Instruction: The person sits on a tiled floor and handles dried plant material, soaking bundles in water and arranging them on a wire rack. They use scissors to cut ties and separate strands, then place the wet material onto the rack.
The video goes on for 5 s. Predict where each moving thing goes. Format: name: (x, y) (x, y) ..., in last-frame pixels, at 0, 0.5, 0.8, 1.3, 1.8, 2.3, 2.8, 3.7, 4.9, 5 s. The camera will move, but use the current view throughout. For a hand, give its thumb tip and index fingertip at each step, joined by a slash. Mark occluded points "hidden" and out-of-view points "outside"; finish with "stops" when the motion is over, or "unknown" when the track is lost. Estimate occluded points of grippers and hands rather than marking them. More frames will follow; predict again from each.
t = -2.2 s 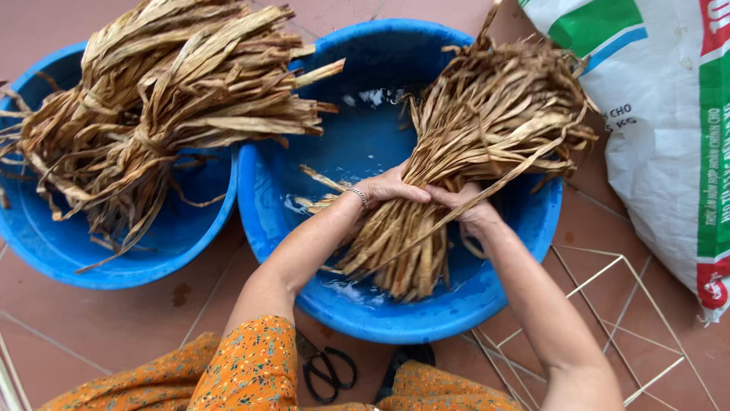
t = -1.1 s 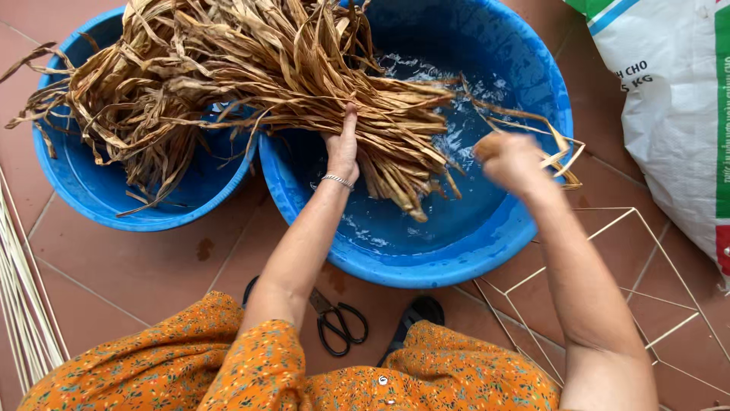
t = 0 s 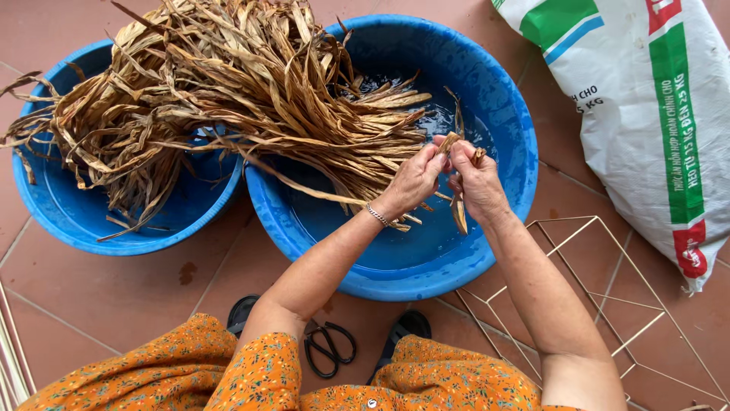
small bunch of plant strands: (462, 177) (467, 148) (509, 162) (566, 173) (575, 173) (458, 208) (463, 181) (554, 175) (452, 220) (452, 220)
left hand: (441, 156)/(445, 161) (447, 164)/(449, 176) (439, 222)/(433, 226) (393, 252)/(387, 255) (360, 240)/(355, 239) (391, 144)/(394, 140) (450, 166)/(451, 174) (447, 233)/(436, 235) (346, 237)/(344, 236) (356, 240)/(355, 238)
right hand: (455, 146)/(441, 142) (482, 116)/(467, 126) (583, 104)/(570, 108) (707, 136)/(699, 136) (683, 123)/(689, 122) (438, 182)/(434, 183) (462, 140)/(450, 144) (656, 133)/(634, 133) (424, 199)/(422, 197) (435, 207)/(429, 203)

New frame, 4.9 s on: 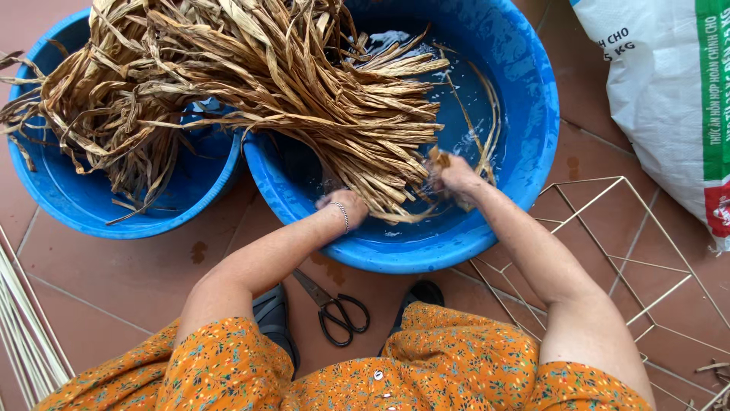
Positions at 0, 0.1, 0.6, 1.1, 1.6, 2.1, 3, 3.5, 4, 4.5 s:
small bunch of plant strands: (462, 183) (462, 182) (492, 141) (483, 156) (470, 142) (504, 124) (522, 134) (484, 168) (484, 144) (493, 121)
left hand: (353, 205)/(351, 204) (363, 207)/(362, 206) (400, 159)/(404, 166) (404, 131)/(402, 131) (456, 120)/(461, 125) (473, 160)/(462, 166) (355, 231)/(351, 223) (419, 180)/(416, 171) (454, 137)/(457, 148) (484, 129)/(476, 129)
right hand: (432, 161)/(430, 159) (444, 169)/(438, 165) (499, 103)/(495, 104) (467, 123)/(458, 131) (468, 113)/(453, 112) (554, 65)/(544, 71) (590, 64)/(590, 61) (467, 143)/(467, 144) (476, 123)/(470, 120) (502, 93)/(495, 101)

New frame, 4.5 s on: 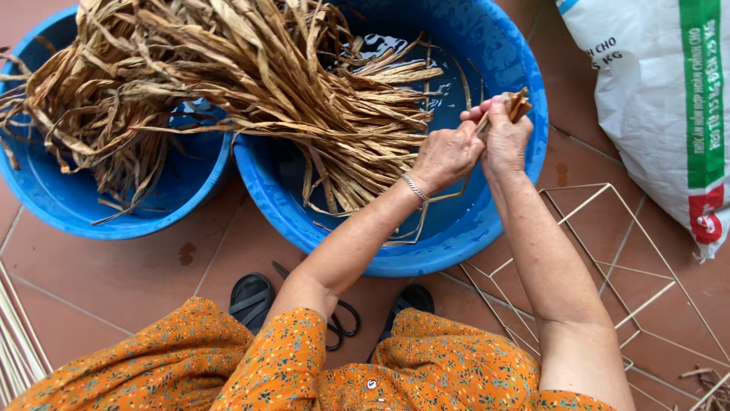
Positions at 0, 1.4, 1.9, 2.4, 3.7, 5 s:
small bunch of plant strands: (485, 128) (530, 133) (447, 184) (461, 155) (550, 138) (467, 146)
left hand: (476, 135)/(468, 135) (359, 221)/(363, 218) (374, 135)/(375, 134) (406, 156)/(403, 158) (385, 226)/(377, 227) (450, 137)/(448, 128)
right hand: (494, 101)/(487, 108) (655, 59)/(641, 57) (429, 167)/(428, 162) (463, 116)/(456, 117) (685, 81)/(657, 90) (462, 116)/(458, 113)

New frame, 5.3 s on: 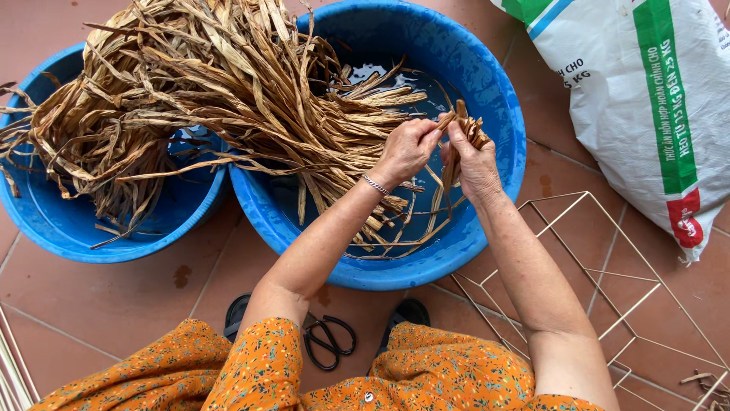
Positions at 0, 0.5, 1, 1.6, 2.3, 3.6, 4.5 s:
small bunch of plant strands: (454, 154) (463, 143) (491, 155) (550, 152) (442, 206) (479, 110) (524, 184)
left hand: (441, 131)/(441, 130) (452, 152)/(444, 158) (465, 189)/(455, 189) (382, 240)/(375, 242) (388, 201)/(390, 200) (459, 125)/(452, 132) (379, 232)/(381, 231)
right hand: (451, 129)/(445, 125) (471, 115)/(463, 121) (542, 100)/(537, 109) (655, 112)/(647, 117) (426, 189)/(424, 183) (543, 57)/(528, 60) (575, 120)/(563, 128)

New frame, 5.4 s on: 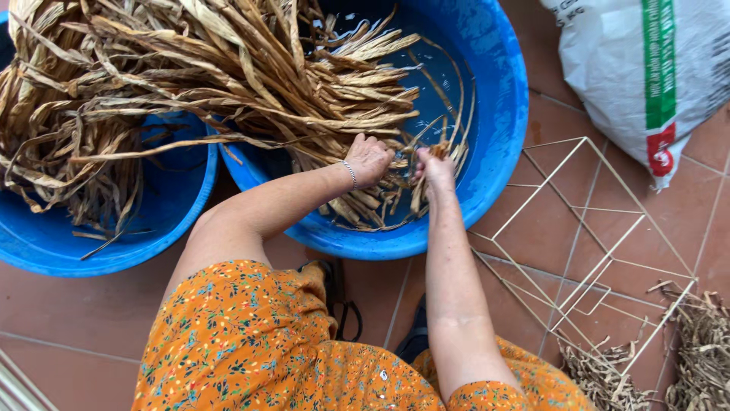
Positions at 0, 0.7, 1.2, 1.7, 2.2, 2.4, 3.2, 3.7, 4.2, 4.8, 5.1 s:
small bunch of plant strands: (439, 166) (432, 155) (446, 123) (472, 119) (517, 137) (533, 144) (429, 154) (441, 143) (438, 135) (478, 135) (514, 144)
left hand: (384, 165)/(388, 156) (435, 131)/(442, 127) (428, 133)/(423, 133) (425, 143)/(417, 151) (387, 190)/(382, 191) (359, 198)/(350, 197) (361, 117)/(361, 115) (404, 144)/(407, 142) (436, 122)/(426, 138) (408, 176)/(398, 176) (371, 195)/(363, 194)
right hand: (420, 148)/(421, 152) (441, 130)/(430, 121) (475, 99)/(463, 100) (540, 76)/(531, 75) (626, 107)/(613, 106) (658, 117)/(646, 119) (419, 132)/(426, 132) (450, 107)/(452, 105) (459, 106)/(443, 105) (565, 96)/(553, 97) (621, 116)/(619, 115)

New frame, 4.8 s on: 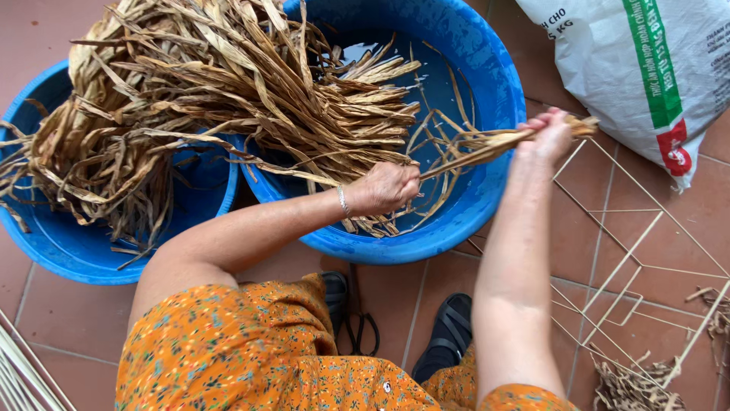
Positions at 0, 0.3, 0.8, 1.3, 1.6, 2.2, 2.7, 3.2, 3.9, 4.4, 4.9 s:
small bunch of plant strands: (485, 146) (521, 153) (511, 141) (430, 173) (428, 174) (438, 137) (431, 129) (422, 68) (328, 56) (298, 103) (445, 120)
left hand: (417, 188)/(407, 189) (381, 208)/(374, 208) (359, 207)/(351, 203) (390, 226)/(408, 203) (380, 218)/(398, 194) (439, 166)/(426, 108) (437, 139)/(441, 113) (447, 48)/(445, 36) unknown
right hand: (571, 105)/(558, 107) (631, 120)/(629, 119) (583, 77)/(591, 78) (415, 158)/(412, 141) (422, 155)/(426, 142) (440, 120)/(430, 118) (450, 66)/(448, 20) (383, 127)/(412, 72) (414, 135)/(415, 131) (411, 179)/(420, 171) (602, 219)/(601, 205)

